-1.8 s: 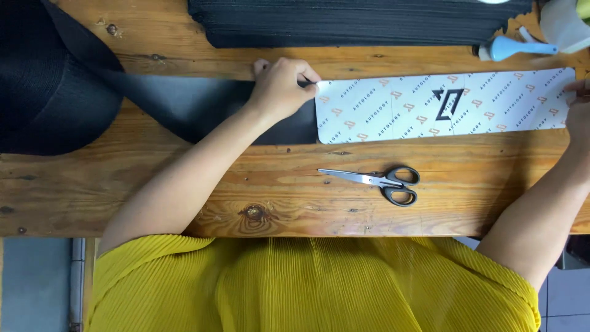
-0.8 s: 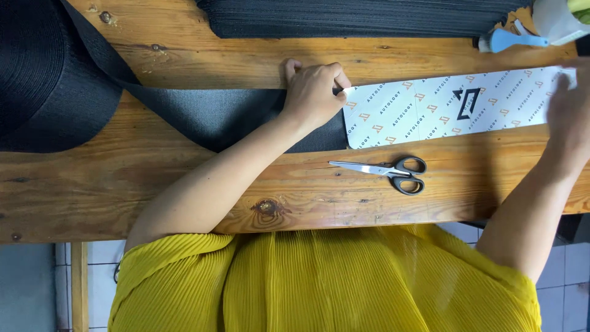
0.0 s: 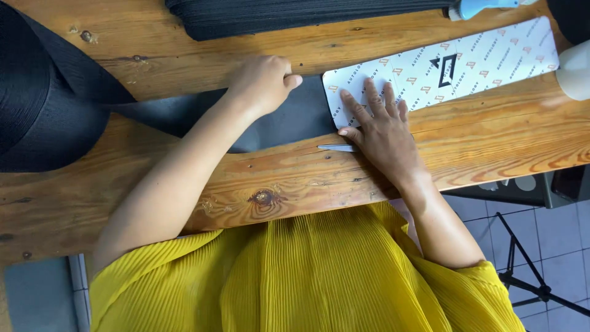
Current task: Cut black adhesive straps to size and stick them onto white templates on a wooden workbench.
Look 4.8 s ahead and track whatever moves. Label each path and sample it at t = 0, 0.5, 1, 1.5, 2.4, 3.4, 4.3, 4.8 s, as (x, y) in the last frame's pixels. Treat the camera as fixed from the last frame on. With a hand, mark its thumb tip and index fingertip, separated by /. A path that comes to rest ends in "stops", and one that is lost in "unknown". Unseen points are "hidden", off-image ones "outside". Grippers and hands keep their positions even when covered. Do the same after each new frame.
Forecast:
black-handled scissors: (346, 148) (346, 148) (346, 148) (346, 148) (346, 148) (392, 177) (356, 172) (350, 157)
wide black strap on a roll: (189, 113) (188, 113) (191, 112) (193, 110) (189, 115) (183, 118) stops
left hand: (301, 77)/(280, 86) (301, 73)/(305, 76) (333, 72)/(317, 81) (332, 72)/(323, 75) (328, 74)/(320, 78) (326, 74)/(318, 79) (329, 75)/(316, 78) (328, 79)/(316, 82)
right hand: (339, 133)/(344, 93) (338, 125)/(342, 91) (341, 126)/(344, 91) (346, 126)/(346, 92) (353, 128)/(358, 96) (412, 196)/(404, 179) (371, 208)/(359, 212) (368, 176)/(351, 195)

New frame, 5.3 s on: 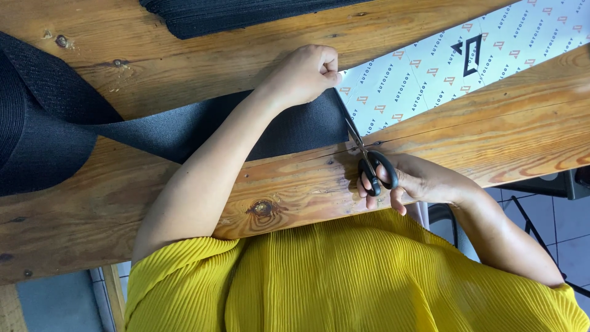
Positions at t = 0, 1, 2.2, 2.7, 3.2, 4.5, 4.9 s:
right hand: (387, 179)/(369, 190) (379, 162)/(366, 189) (375, 157)/(364, 183) (376, 158)/(363, 185) (373, 160)/(364, 184) (369, 152)/(360, 179) (366, 155)/(360, 183)

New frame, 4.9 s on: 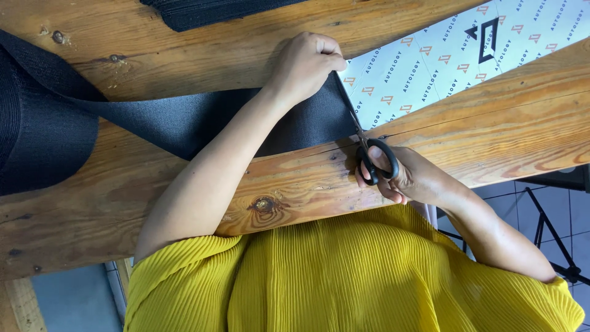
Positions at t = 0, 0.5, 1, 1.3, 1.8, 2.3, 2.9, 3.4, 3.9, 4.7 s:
black-handled scissors: (363, 141) (362, 136) (362, 133) (361, 135) (361, 134) (359, 134) (365, 142) (441, 188) (469, 104) (425, 73)
white printed template card: (483, 43) (482, 43) (483, 42) (484, 41) (483, 42) (484, 43) (480, 43) (483, 42) (476, 43) (466, 43)
right hand: (373, 151)/(366, 179) (373, 143)/(367, 176) (378, 139)/(365, 168) (374, 143)/(365, 173) (374, 141)/(363, 173) (372, 140)/(377, 183) (377, 160)/(373, 187) (454, 219)/(434, 230) (452, 140)/(437, 130) (402, 94)/(408, 88)

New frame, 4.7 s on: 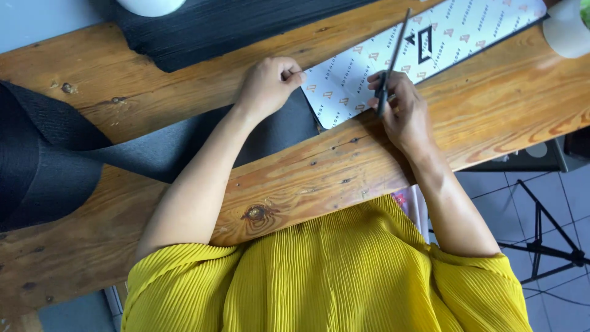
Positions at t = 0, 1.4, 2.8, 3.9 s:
black-handled scissors: (388, 77) (363, 38) (367, 139) (381, 169)
wide black strap on a roll: (177, 148) (172, 142) (171, 149) (172, 159)
right hand: (370, 98)/(375, 92) (364, 60)/(392, 44) (386, 153)/(366, 174) (398, 188)/(407, 172)

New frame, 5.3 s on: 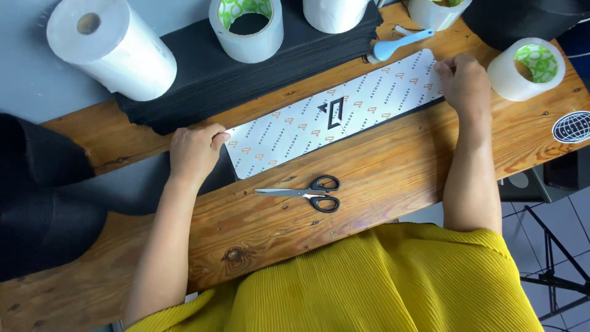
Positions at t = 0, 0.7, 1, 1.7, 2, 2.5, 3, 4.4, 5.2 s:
black-handled scissors: (306, 194) (306, 194) (306, 194) (306, 194) (306, 194) (306, 194) (306, 194) (326, 234) (304, 208)
white printed template card: (332, 113) (335, 124) (332, 126) (336, 126) (350, 119) (380, 106) (374, 113) (372, 114) (368, 117)
wide black strap on a roll: (147, 184) (149, 191) (144, 191) (147, 191) (157, 198) (170, 186) (166, 194) (163, 198) (162, 204)
left hand: (226, 135)/(223, 136) (223, 144)/(221, 142) (220, 144)/(220, 143) (223, 144)/(221, 143) (239, 143)/(237, 144) (264, 132)/(257, 139) (268, 134)/(261, 140) (279, 130)/(265, 141) (278, 133)/(266, 144)
right hand: (439, 64)/(445, 69) (441, 79)/(441, 76) (439, 81)/(441, 76) (444, 81)/(444, 78) (451, 67)/(453, 60) (486, 52)/(487, 43) (464, 63)/(462, 55) (332, 263)/(329, 268) (303, 225)/(305, 244)

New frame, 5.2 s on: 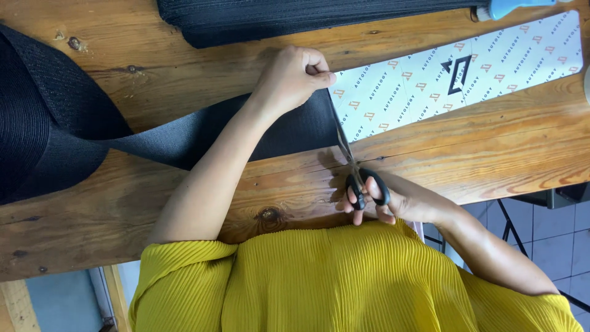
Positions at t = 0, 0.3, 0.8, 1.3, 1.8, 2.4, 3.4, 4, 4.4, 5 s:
black-handled scissors: (355, 168) (353, 170) (350, 163) stops
wide black strap on a roll: (194, 139) (194, 139) (195, 141) (196, 144) (196, 146) (197, 144) (197, 148) stops
left hand: (336, 78)/(322, 88) (336, 82)/(322, 92) (338, 85)/(322, 95) (335, 89)/(317, 96) (332, 89)/(321, 96) (335, 88)/(321, 96) (334, 89)/(318, 99) (336, 87)/(330, 98) stops
right hand: (373, 188)/(350, 205) (369, 184)/(347, 202) (365, 174)/(340, 194) (361, 171)/(341, 192) (362, 167)/(339, 189) (358, 167)/(342, 186) (358, 170)/(346, 189) (352, 171)/(347, 190) (349, 172)/(343, 194) (354, 170)/(350, 190)

